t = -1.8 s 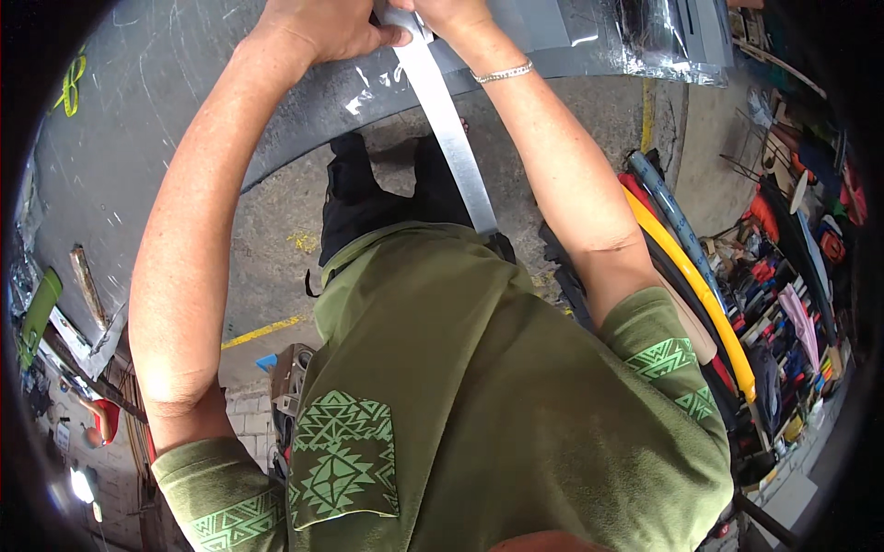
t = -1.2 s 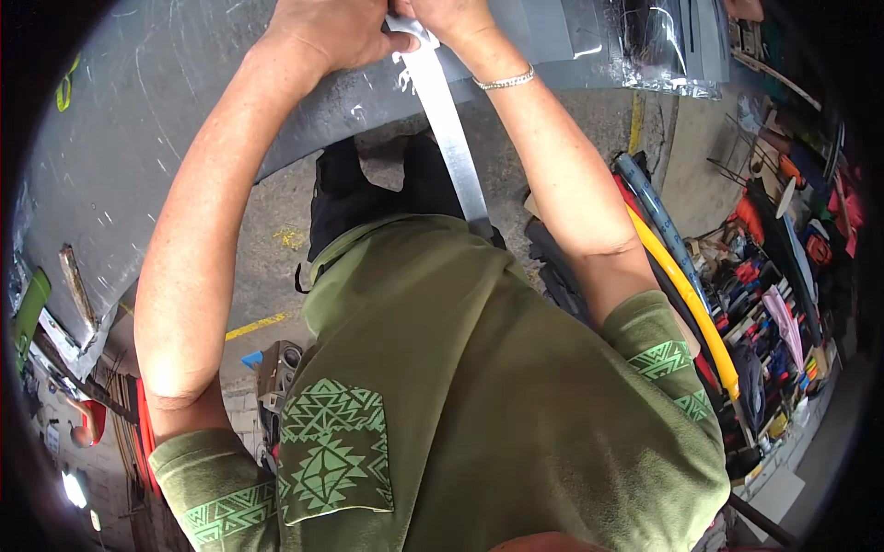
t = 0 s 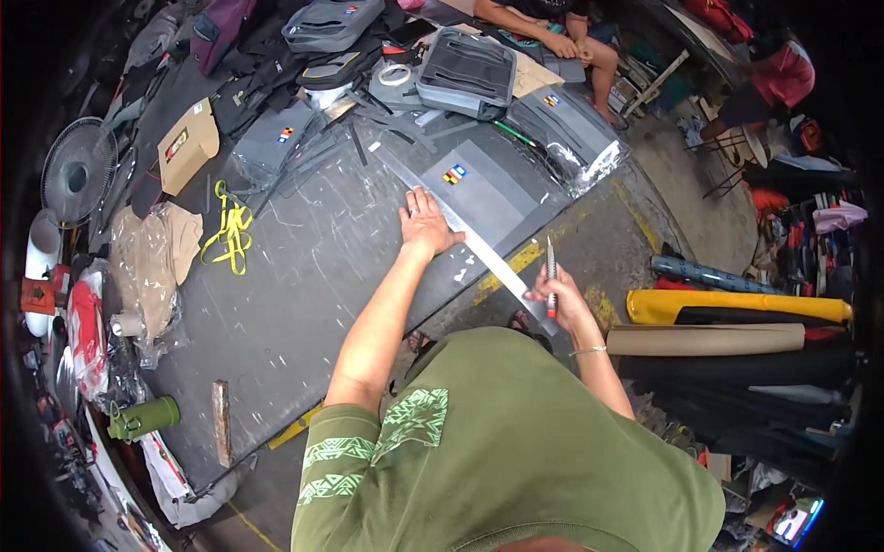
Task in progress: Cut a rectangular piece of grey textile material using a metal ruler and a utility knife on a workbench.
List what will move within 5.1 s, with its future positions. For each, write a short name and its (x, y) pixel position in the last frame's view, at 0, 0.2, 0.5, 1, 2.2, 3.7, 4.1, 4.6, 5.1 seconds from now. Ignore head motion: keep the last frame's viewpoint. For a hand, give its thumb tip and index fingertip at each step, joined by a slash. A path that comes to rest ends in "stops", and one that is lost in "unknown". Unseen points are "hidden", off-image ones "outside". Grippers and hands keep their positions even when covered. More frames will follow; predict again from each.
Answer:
long metal ruler: (463, 230) (463, 232) (455, 243) (499, 208) (450, 240) (451, 252) (446, 244) (443, 239) (448, 246)
utility knife: (551, 279) (533, 289) (556, 290) (605, 263) (515, 291) (501, 279) stops
grey textile panel with flag patch and clear cover: (477, 196) (477, 196) (484, 213) (489, 229) (476, 202) stops
left hand: (468, 240)/(425, 192) (466, 243)/(423, 195) (471, 267)/(429, 233) (470, 264)/(456, 237) (454, 262)/(421, 224) unknown
right hand: (543, 283)/(540, 270) (525, 289)/(531, 281) (550, 296)/(553, 292) (596, 265)/(603, 272) (503, 288)/(513, 292) (488, 279)/(490, 282) (493, 283)/(498, 292) stops

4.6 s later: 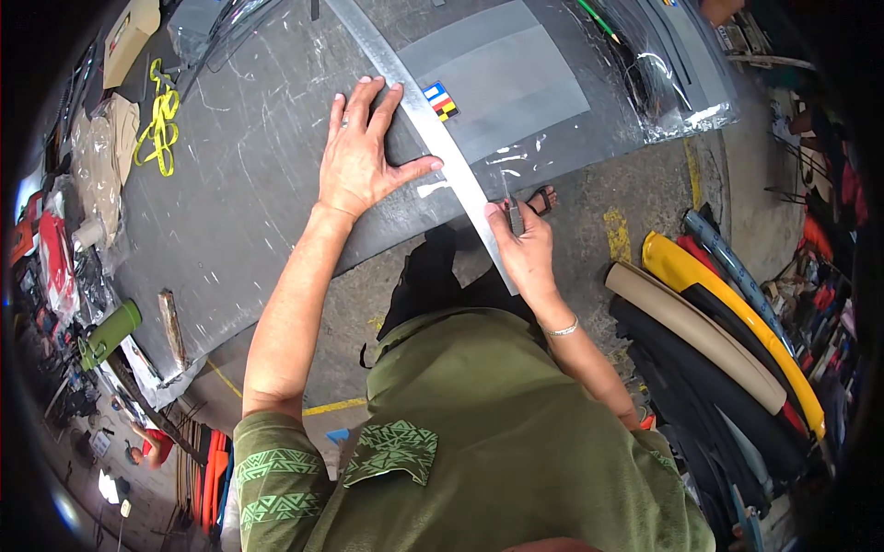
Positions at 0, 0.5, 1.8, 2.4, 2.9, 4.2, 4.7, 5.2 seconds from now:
long metal ruler: (431, 131) (436, 143) stops
left hand: (445, 167)/(402, 89) (441, 167)/(397, 86) (441, 171)/(400, 88) (443, 171)/(400, 89) (445, 169)/(402, 88) (437, 148)/(400, 87) stops

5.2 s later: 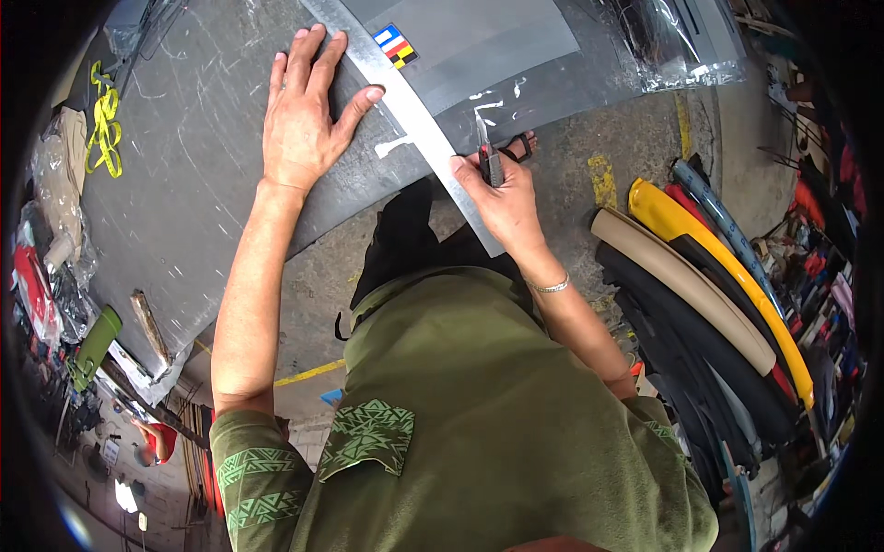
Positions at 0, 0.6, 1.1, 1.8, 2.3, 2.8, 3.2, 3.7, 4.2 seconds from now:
long metal ruler: (399, 99) (400, 99) (402, 99) (399, 94) (401, 93) (399, 93) (398, 93) (411, 99) (413, 115)
utility knife: (490, 160) (492, 162) (492, 161) (494, 167) (495, 165) (494, 164) (493, 162) (491, 161) (460, 140)
right hand: (459, 164)/(468, 175) (455, 166)/(465, 171) (457, 163)/(468, 175) (461, 166)/(471, 173) (460, 167)/(472, 176) (461, 164)/(473, 177) (463, 162)/(472, 170) (460, 160)/(476, 161) (482, 171)/(474, 112)

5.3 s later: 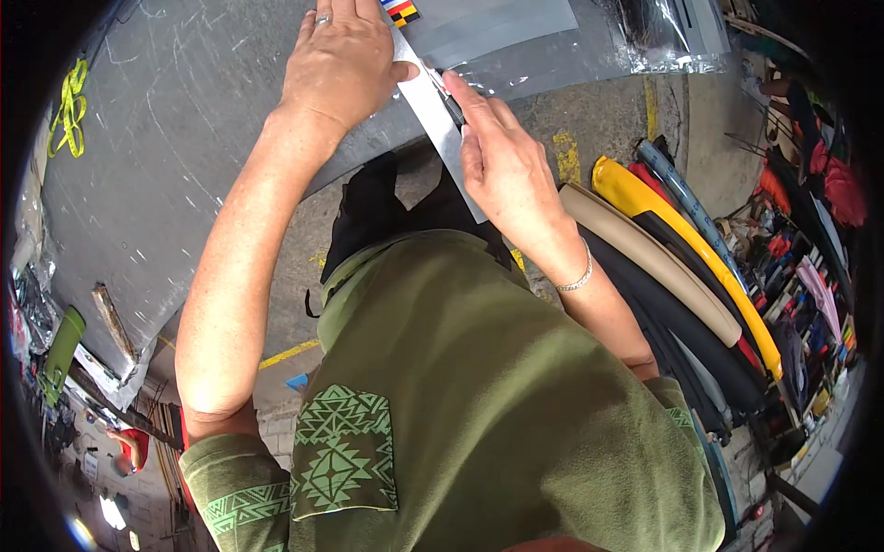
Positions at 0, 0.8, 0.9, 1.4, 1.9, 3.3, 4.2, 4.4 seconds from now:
utility knife: (450, 101) (449, 101) (449, 101) (453, 103) (621, 96) (414, 40) stops
right hand: (473, 139)/(460, 76) (479, 132)/(458, 71) (479, 132)/(457, 73) (485, 132)/(459, 76) (539, 96)/(522, 73) outside stops

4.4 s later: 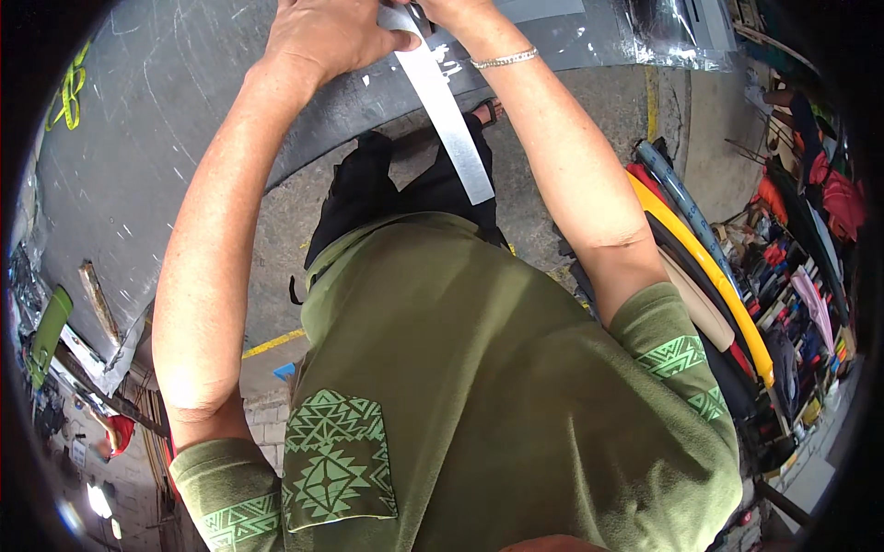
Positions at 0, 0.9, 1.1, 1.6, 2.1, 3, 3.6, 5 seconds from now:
long metal ruler: hidden (421, 66) (417, 68) (405, 34) outside outside (386, 3) outside
utility knife: (418, 18) (416, 16) (414, 21) outside (469, 125) (492, 138) (478, 144) (486, 127)
grey textile panel with flag patch and clear cover: (530, 10) (530, 10) (530, 10) (530, 10) (530, 10) outside outside outside
right hand: outside outside outside outside (466, 146)/(485, 115) (465, 135)/(492, 130) (462, 148)/(486, 130) (471, 144)/(495, 137)

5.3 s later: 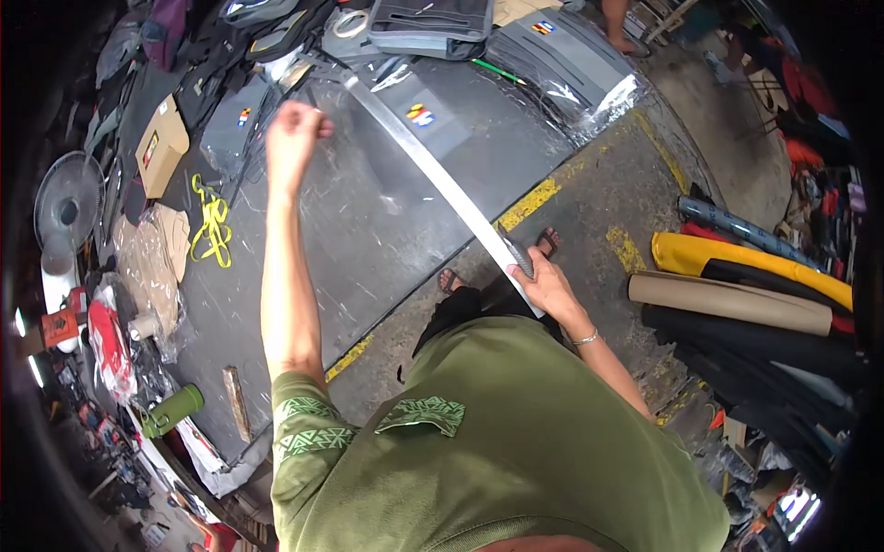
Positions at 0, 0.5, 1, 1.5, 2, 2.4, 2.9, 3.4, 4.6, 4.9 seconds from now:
long metal ruler: (435, 172) (419, 171) (493, 150) (500, 205) (506, 201) (495, 169) (438, 186) (446, 202) stops
utility knife: (518, 257) (515, 270) (568, 293) (575, 329) (590, 323) (577, 294) (516, 276) (524, 263) (508, 229) (506, 228)
grey textile panel with flag patch and clear cover: (407, 127) (377, 142) (435, 182) (432, 188) (440, 187) (452, 190) (470, 156) stops
clear plastic offcut: (327, 134) (260, 81) (291, 66) (286, 73) (296, 68) hidden hidden hidden hidden hidden
left hand: (325, 111)/(325, 114) (269, 82)/(260, 77) (442, 183)/(425, 156) (346, 86)/(335, 74) (403, 160)/(396, 141) (429, 222)/(397, 177) (445, 205)/(402, 163) (441, 195)/(401, 157) (437, 195)/(395, 151) (440, 198)/(395, 150)
right hand: (515, 268)/(533, 260) (527, 287)/(540, 274) (568, 307)/(578, 298) (576, 341)/(590, 335) (583, 332)/(596, 330) (561, 297)/(582, 298) (515, 290)/(536, 284) (514, 265)/(528, 264) (487, 237)/(496, 245) (487, 235)/(496, 243)

